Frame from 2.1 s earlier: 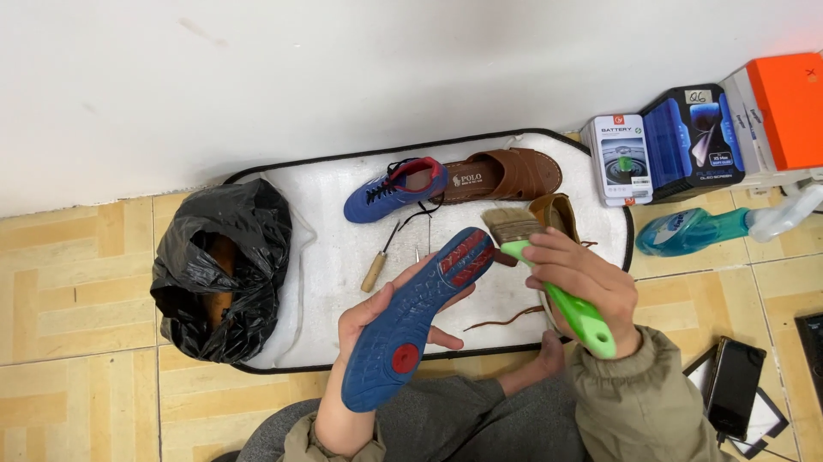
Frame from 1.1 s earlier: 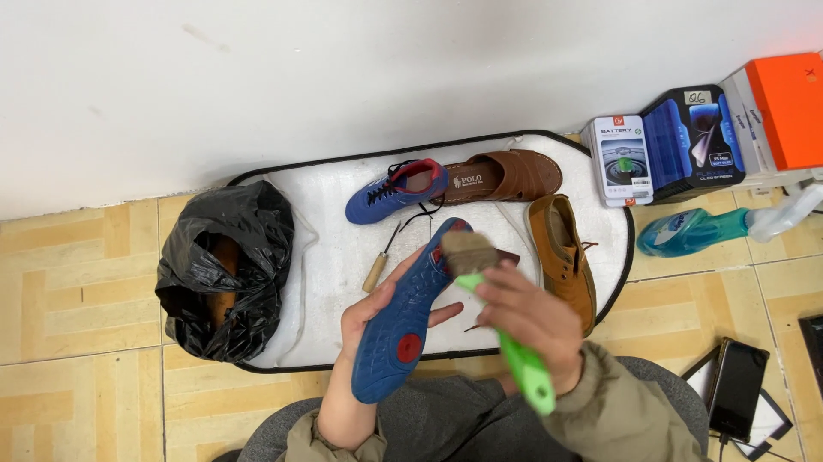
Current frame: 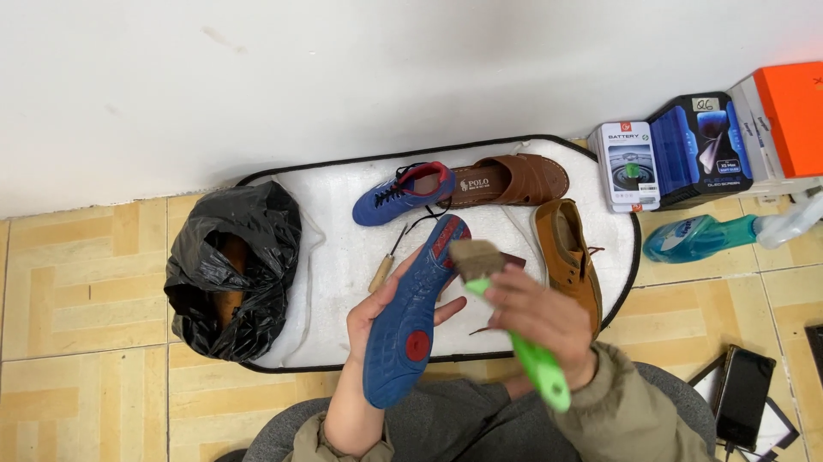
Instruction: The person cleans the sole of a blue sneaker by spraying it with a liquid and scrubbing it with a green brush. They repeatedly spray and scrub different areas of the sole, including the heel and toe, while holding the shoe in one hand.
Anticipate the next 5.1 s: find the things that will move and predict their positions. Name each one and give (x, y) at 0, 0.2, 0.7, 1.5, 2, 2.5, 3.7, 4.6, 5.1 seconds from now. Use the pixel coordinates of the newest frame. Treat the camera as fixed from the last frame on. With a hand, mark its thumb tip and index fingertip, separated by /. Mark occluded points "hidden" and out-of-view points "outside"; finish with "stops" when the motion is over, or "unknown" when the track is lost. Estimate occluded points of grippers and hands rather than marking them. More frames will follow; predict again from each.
blue sneaker with blue and red sole: (411, 311) (411, 305) (416, 319) (363, 269) (378, 281) (384, 288) (393, 281) (401, 299) (400, 304)
green-handled brush: (508, 321) (462, 413) (550, 281) (468, 365) (460, 359) (494, 326) (474, 365) (513, 354) (498, 359)
left hand: (394, 283)/(432, 244) (395, 281)/(433, 246) (402, 288)/(449, 260) (317, 284)/(369, 232) (331, 283)/(391, 253) (338, 281)/(391, 248) (351, 289)/(401, 262) (360, 285)/(416, 272) (364, 286)/(415, 271)
right hand: (490, 329)/(488, 324) (456, 450)/(460, 435) (551, 260)/(545, 264) (467, 335)/(460, 337) (443, 394)/(425, 360) (469, 401)/(467, 313) (456, 384)/(447, 367) (484, 396)/(486, 357) (482, 393)/(471, 358)

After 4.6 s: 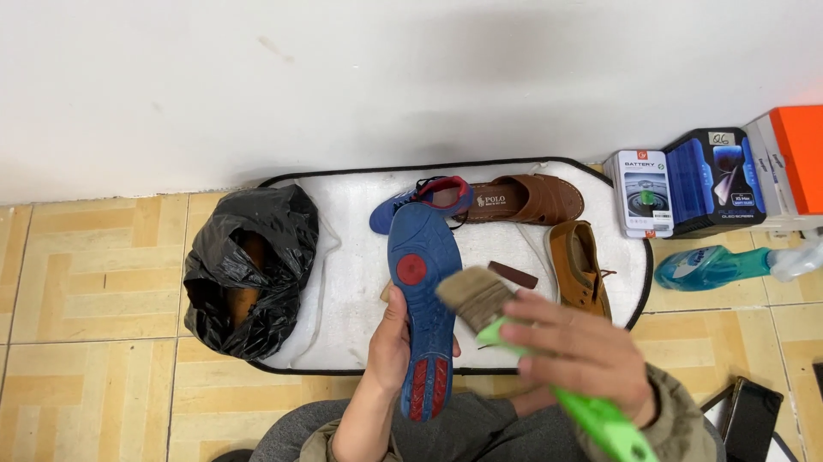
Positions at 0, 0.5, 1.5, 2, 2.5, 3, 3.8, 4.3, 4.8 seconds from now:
blue sneaker with blue and red sole: (426, 308) (425, 312) (429, 306) (430, 310) (433, 319) (438, 323) (432, 310) (446, 324) (444, 314)
green-handled brush: (540, 367) (526, 371) (476, 424) (453, 440) (533, 383) (554, 330) (464, 415) (533, 339) (479, 429)
left hand: (387, 291)/(440, 282) (391, 293)/(440, 281) (395, 288)/(440, 276) (395, 284)/(441, 276) (405, 288)/(455, 290) (406, 288)/(460, 292) (402, 289)/(443, 279) (414, 287)/(472, 299) (402, 282)/(468, 276)
right hand: (509, 407)/(515, 368) (509, 403)/(500, 369) (467, 439)/(473, 422) outside/(460, 449) (501, 417)/(504, 394) (509, 405)/(517, 339) (441, 430)/(455, 409) (503, 336)/(510, 328) (469, 452)/(466, 432)

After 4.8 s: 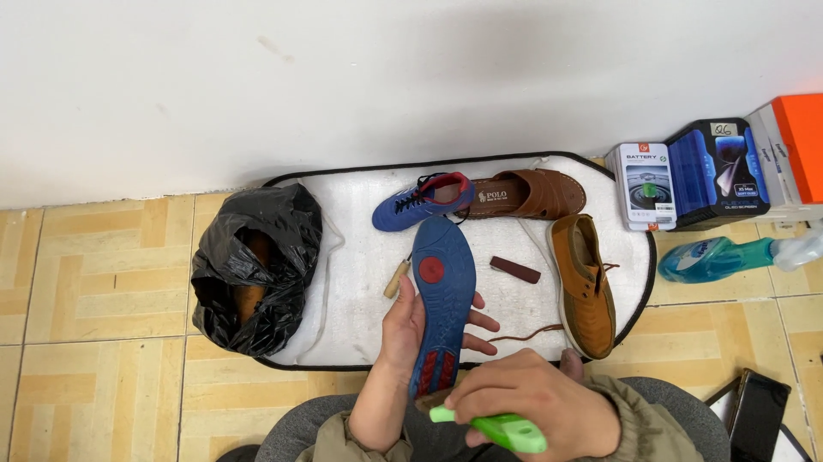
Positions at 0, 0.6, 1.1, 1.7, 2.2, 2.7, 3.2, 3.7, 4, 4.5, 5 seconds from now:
blue sneaker with blue and red sole: (444, 308) (449, 323) (470, 328) (456, 324) (439, 315) (432, 309) (445, 314) (440, 311) (430, 303) (423, 297) (427, 306)
green-handled brush: (477, 418) (527, 352) (570, 317) (567, 330) (473, 427) (479, 397) (581, 316) (520, 324) (506, 334) (491, 348) (474, 419)
left hand: (402, 276)/(468, 270) (416, 279)/(476, 272) (436, 294)/(501, 307) (430, 287)/(490, 289) (398, 274)/(461, 266) (389, 273)/(442, 255) (406, 280)/(468, 270) (397, 280)/(451, 255) (387, 280)/(444, 252) (374, 278)/(436, 246) (383, 275)/(440, 256)
right hand: (468, 441)/(464, 421) (509, 363)/(511, 349) (533, 315)/(542, 304) (533, 337)/(539, 321) (471, 441)/(472, 422) (468, 404)/(467, 393) (539, 310)/(566, 295) (505, 316)/(499, 315) (491, 329)/(485, 327) (475, 348)/(466, 342) (472, 432)/(475, 421)

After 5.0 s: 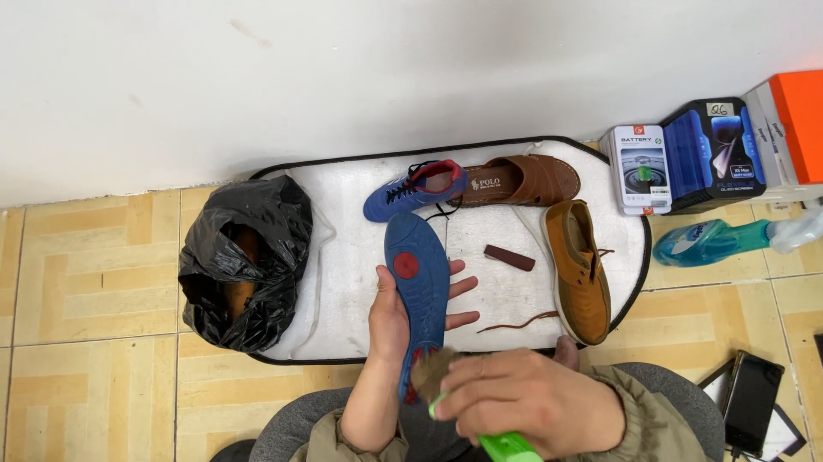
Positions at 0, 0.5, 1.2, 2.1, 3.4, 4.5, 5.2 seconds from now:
blue sneaker with blue and red sole: (423, 300) (432, 305) (409, 296) (408, 267) (421, 270) (387, 270) (394, 272)
green-handled brush: (472, 418) (472, 423) (512, 346) (497, 354) (528, 331) (512, 344) (504, 358)
left hand: (377, 270)/(436, 248) (389, 268)/(448, 252) (356, 272)/(410, 235) (382, 274)/(433, 248) (393, 278)/(437, 243) (363, 280)/(402, 236) (371, 279)/(414, 240)
right hand: (470, 432)/(474, 421) (477, 441)/(476, 431) (495, 362)/(500, 358) (485, 381)/(483, 362) (498, 341)/(511, 320) (489, 342)/(497, 332) (487, 358)/(494, 341)

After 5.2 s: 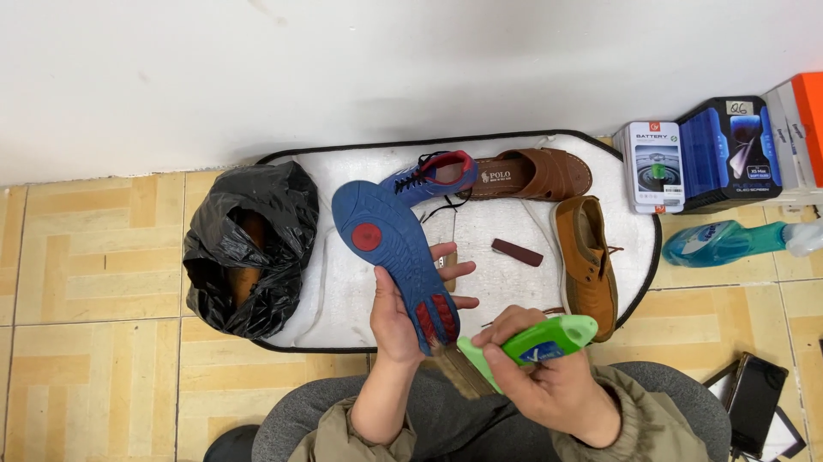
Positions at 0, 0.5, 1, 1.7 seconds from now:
blue sneaker with blue and red sole: (400, 263) (416, 263) (453, 273) (469, 284)
green-handled brush: (512, 352) (549, 343) (571, 301) (572, 303)
left hand: (377, 269)/(420, 231) (394, 273)/(438, 235) (423, 273)/(469, 247) (423, 273)/(487, 263)
right hand: (494, 352)/(502, 334) (496, 343)/(505, 328) (532, 299)/(548, 292) (532, 312)/(538, 301)

